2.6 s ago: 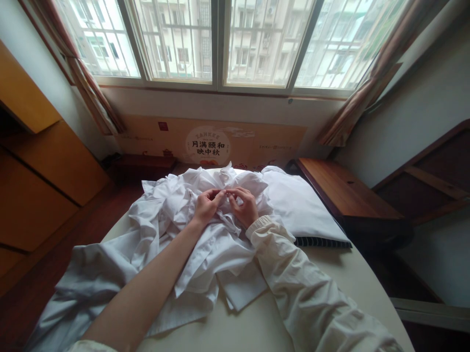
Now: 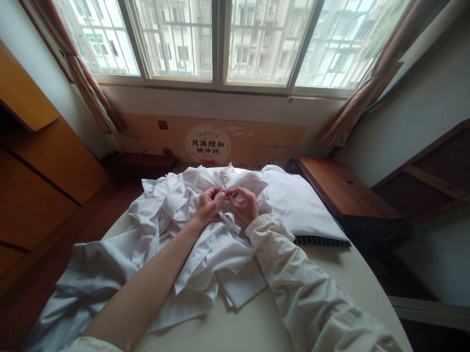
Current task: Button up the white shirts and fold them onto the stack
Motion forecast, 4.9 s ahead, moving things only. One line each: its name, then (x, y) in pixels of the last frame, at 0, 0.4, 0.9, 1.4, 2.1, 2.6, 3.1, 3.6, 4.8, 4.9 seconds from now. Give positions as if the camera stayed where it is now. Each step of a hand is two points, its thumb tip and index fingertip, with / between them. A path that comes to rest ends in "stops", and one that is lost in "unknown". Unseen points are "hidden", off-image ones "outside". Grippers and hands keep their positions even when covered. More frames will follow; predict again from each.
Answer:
left hand: (227, 192)/(226, 192) (225, 191)/(226, 191) (218, 185)/(220, 191) (221, 202)/(216, 204) (226, 191)/(221, 189) (228, 194)/(225, 198) (225, 197)/(222, 201) stops
right hand: (228, 195)/(227, 195) (228, 192)/(226, 192) (229, 203)/(240, 203) (242, 192)/(242, 197) (223, 197)/(226, 202) (227, 194)/(228, 197) (228, 196)/(228, 199) (224, 199)/(225, 197) stops

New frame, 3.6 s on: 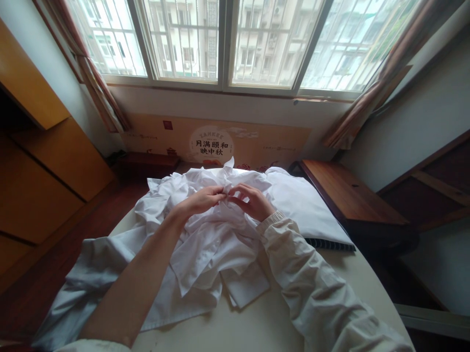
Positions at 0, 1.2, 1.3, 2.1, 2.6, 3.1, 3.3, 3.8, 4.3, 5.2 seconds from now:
left hand: (227, 197)/(226, 202) (225, 197)/(225, 202) (226, 197)/(227, 202) (230, 193)/(230, 196) (230, 192)/(231, 192) (233, 191)/(233, 188) (230, 189)/(230, 186) (215, 183)/(212, 188) (222, 185)/(218, 191) (234, 194)/(232, 192)
right hand: (229, 199)/(230, 197) (230, 198)/(230, 199) (228, 198)/(230, 198) (232, 189)/(232, 192) (233, 187)/(234, 192) (234, 188)/(233, 192) (232, 190)/(232, 195) (242, 199)/(241, 205) (238, 202)/(246, 197) (236, 186)/(238, 194)

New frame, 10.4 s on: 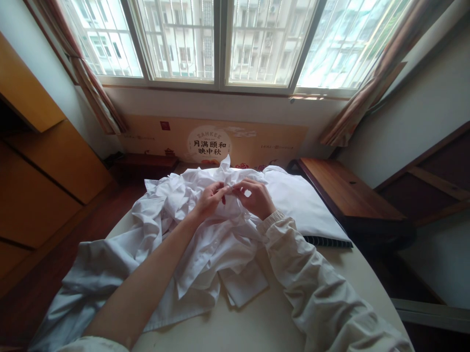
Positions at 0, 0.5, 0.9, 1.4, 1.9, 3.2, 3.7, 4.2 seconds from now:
left hand: (230, 188)/(230, 192) (230, 188)/(230, 188) (223, 179)/(222, 181) (238, 205)/(231, 208) (224, 193)/(222, 196) (231, 192)/(229, 196) (233, 195)/(229, 198) (232, 192)/(231, 194)
right hand: (233, 189)/(232, 192) (234, 184)/(233, 192) (231, 197)/(240, 204) (239, 183)/(241, 187) (238, 198)/(231, 194) (228, 199)/(233, 202) (232, 196)/(233, 200) (231, 192)/(232, 197)

